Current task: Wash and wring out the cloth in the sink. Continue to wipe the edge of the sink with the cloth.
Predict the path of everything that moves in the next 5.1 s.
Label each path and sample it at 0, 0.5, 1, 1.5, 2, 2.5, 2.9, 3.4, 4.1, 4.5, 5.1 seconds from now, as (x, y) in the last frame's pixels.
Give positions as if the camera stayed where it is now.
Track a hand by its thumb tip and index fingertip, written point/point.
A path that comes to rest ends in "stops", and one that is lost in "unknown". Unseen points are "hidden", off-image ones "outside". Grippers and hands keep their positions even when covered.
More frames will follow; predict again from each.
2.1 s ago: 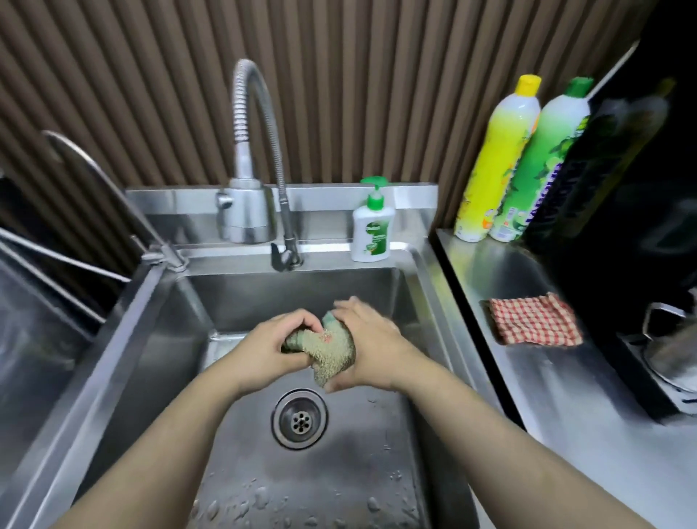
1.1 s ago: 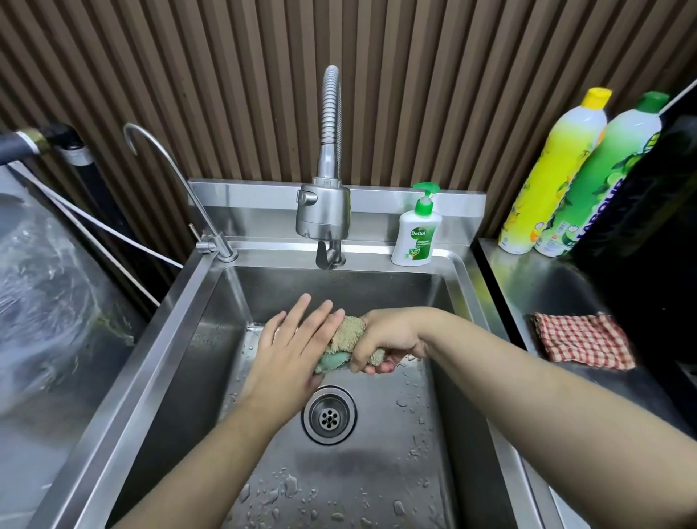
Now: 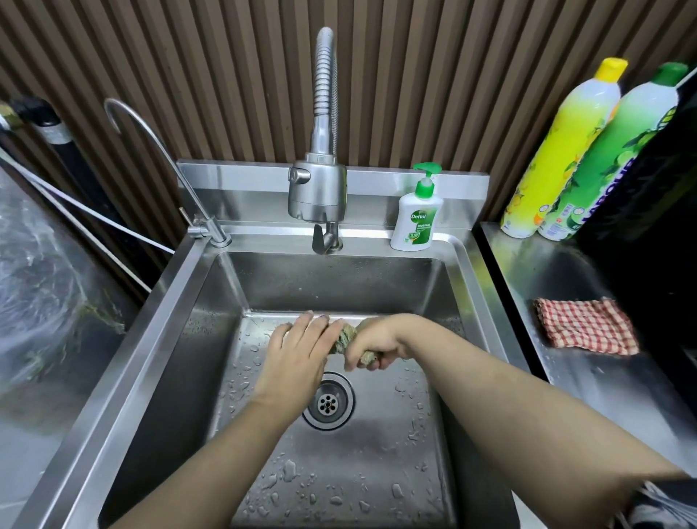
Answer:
green cloth: (346, 341) (326, 369) (330, 362) (337, 360) (326, 361) (328, 365) (358, 356) (381, 326) (411, 322) (443, 329) (491, 318)
left hand: (320, 366)/(337, 322) (306, 363)/(319, 339) (327, 373)/(326, 361) (318, 356)/(330, 337) (311, 361)/(316, 345) (328, 379)/(323, 360) (355, 346)/(355, 344) (372, 319)/(367, 295) (395, 295)/(387, 316) (439, 297)/(420, 309) (486, 262)/(494, 275)
right hand: (347, 370)/(353, 362) (322, 397)/(330, 394) (330, 370)/(332, 352) (340, 388)/(342, 383) (322, 375)/(332, 364) (340, 371)/(340, 357) (357, 377)/(376, 356) (394, 334)/(402, 328) (447, 308)/(436, 326) (456, 307)/(478, 314) (529, 300)/(526, 295)

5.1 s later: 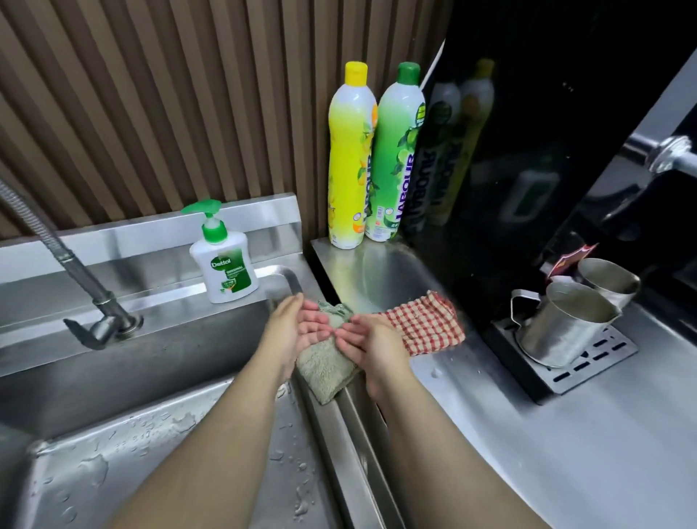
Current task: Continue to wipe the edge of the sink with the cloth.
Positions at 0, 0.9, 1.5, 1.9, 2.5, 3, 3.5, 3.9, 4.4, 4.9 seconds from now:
green cloth: (328, 358) (328, 297) (342, 335) (371, 416) (397, 468) outside outside outside outside outside
left hand: (308, 295)/(320, 307) (254, 320)/(276, 295) (281, 320)/(284, 298) (317, 383)/(334, 351) (337, 394)/(347, 359) (373, 507)/(397, 460) (353, 525)/(373, 463) outside outside unknown
right hand: (359, 324)/(354, 321) (301, 313)/(293, 284) (319, 360)/(314, 333) (337, 440)/(335, 408) (364, 496)/(362, 446) outside outside/(395, 514) outside outside outside

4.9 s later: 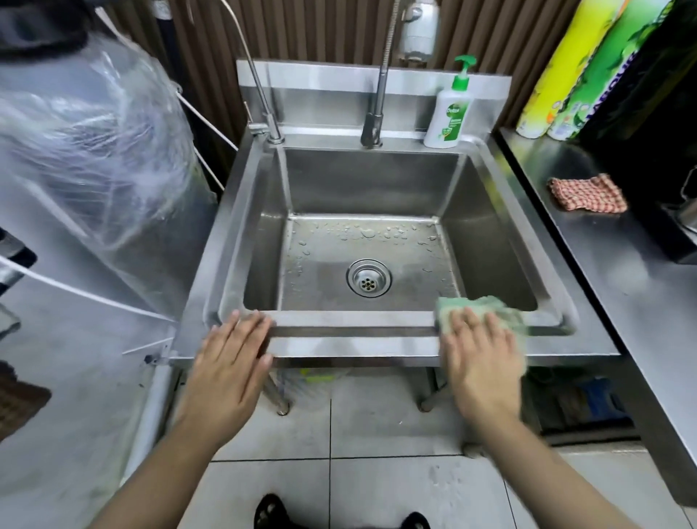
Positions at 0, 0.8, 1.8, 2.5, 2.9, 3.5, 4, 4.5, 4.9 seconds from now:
green cloth: (481, 330) (285, 331) (212, 319) (206, 331) (224, 228) (254, 165) (256, 150) (256, 150) (296, 130)
left hand: (267, 350)/(264, 321) (211, 338)/(220, 311) (154, 379)/(169, 337) (141, 380)/(165, 350) (185, 318)/(199, 287) (226, 233)/(235, 217) (235, 195)/(239, 184) (246, 182)/(253, 174) (256, 157)/(263, 159)
right hand: (457, 327)/(461, 319) (265, 351)/(273, 328) (187, 346)/(185, 320) (190, 363)/(184, 340) (203, 241)/(195, 224) (242, 174)/(238, 162) (240, 153)/(233, 142) (241, 156)/(235, 145) (292, 130)/(289, 120)

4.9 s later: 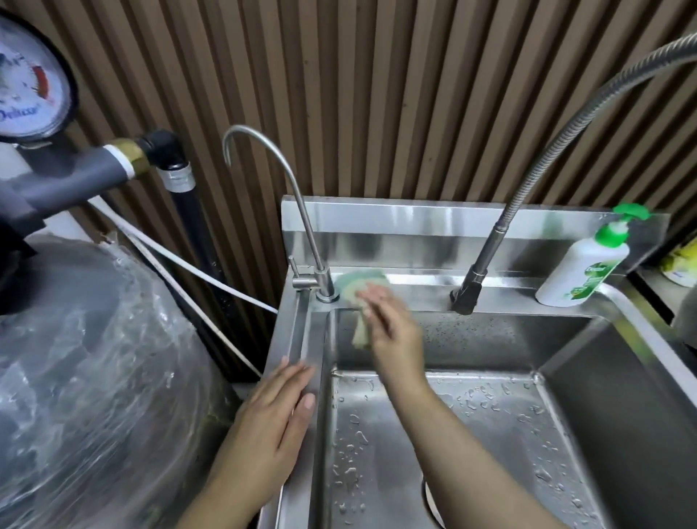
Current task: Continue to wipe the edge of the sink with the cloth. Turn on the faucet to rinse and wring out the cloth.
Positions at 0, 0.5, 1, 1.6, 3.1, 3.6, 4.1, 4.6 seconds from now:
green cloth: (363, 300) (416, 286) (417, 290) (527, 441) outside (603, 513) (531, 521) outside
left hand: (313, 392)/(317, 357) (328, 353)/(315, 319) (323, 352)/(318, 322) (408, 375)/(427, 356) (517, 405)/(495, 376) (491, 293)/(466, 292) (455, 297)/(452, 303) (511, 458)/(499, 463)
right hand: (358, 302)/(353, 284) (378, 288)/(396, 266) (385, 297)/(395, 274) (595, 440)/(545, 416) (684, 504)/(619, 481) (653, 483)/(597, 464) (564, 463)/(527, 465) (562, 440)/(562, 482)

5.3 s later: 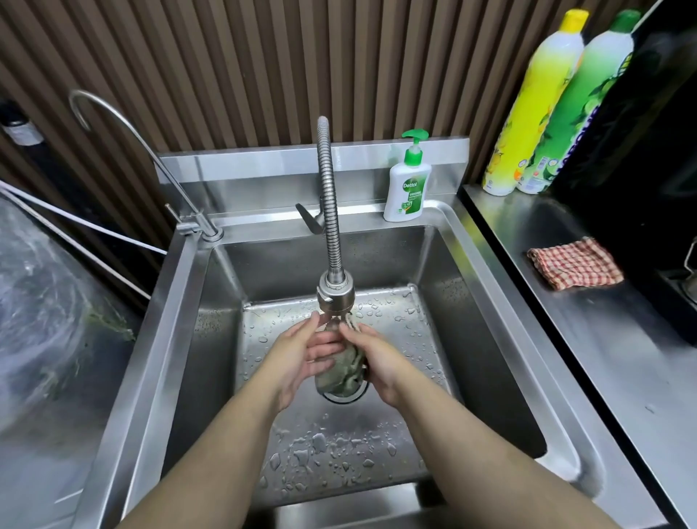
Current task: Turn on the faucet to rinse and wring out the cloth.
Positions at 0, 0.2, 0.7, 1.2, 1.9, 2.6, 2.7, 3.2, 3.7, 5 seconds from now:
green cloth: (344, 365) (342, 359) (348, 346) (380, 345) (382, 347) (389, 334) (387, 329) (376, 287) (358, 290) (320, 309)
flexible faucet with chrome spray head: (335, 292) (335, 292) (335, 292) (335, 292) (335, 292) (335, 256) (334, 224) (319, 93) (333, 147) (333, 147)
left hand: (321, 317)/(336, 320) (291, 323)/(301, 323) (319, 326)/(310, 321) (318, 281)/(321, 276) (334, 221)/(335, 221) (363, 276)/(347, 231) (361, 222)/(348, 183) (343, 67)/(337, 46) (271, 216)/(316, 229) (317, 291)/(309, 295)
right hand: (335, 322)/(333, 328) (346, 335)/(346, 328) (356, 326)/(357, 323) (379, 336)/(385, 338) (387, 339)/(392, 341) (390, 321)/(395, 325) (389, 313)/(392, 316) (382, 272)/(386, 271) (365, 263)/(369, 258) (322, 350)/(341, 309)

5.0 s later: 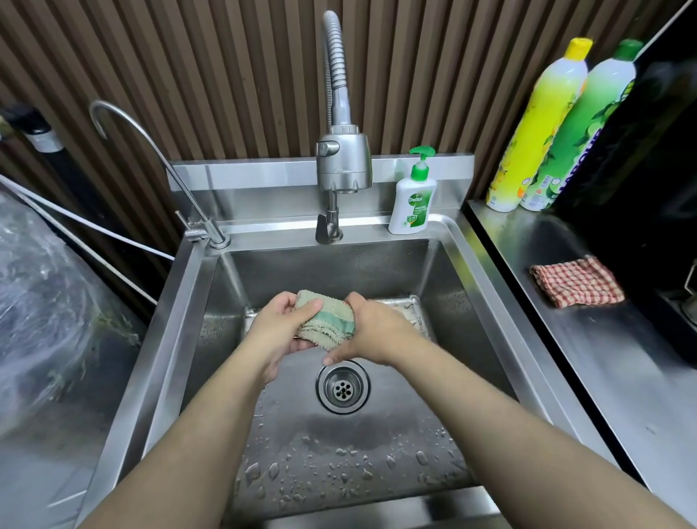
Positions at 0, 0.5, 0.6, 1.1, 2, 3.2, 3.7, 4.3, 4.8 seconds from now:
green cloth: (326, 320) (351, 320) (347, 339) (335, 343) (347, 356) (351, 358) (339, 361) (340, 361) (352, 356)
left hand: (323, 302)/(315, 306) (310, 346)/(330, 300) (313, 348)/(335, 305) (318, 345)/(322, 331) (318, 354)/(331, 343) (325, 342)/(337, 337) (325, 362)/(330, 352) (333, 371)/(334, 363) (343, 354)/(341, 336)
right hand: (326, 360)/(346, 320) (353, 354)/(365, 351) (354, 368)/(366, 366) (343, 357)/(345, 344) (342, 388)/(355, 375) (353, 387)/(357, 377) (350, 363)/(346, 358) (354, 364)/(349, 352) (346, 372)/(364, 360)

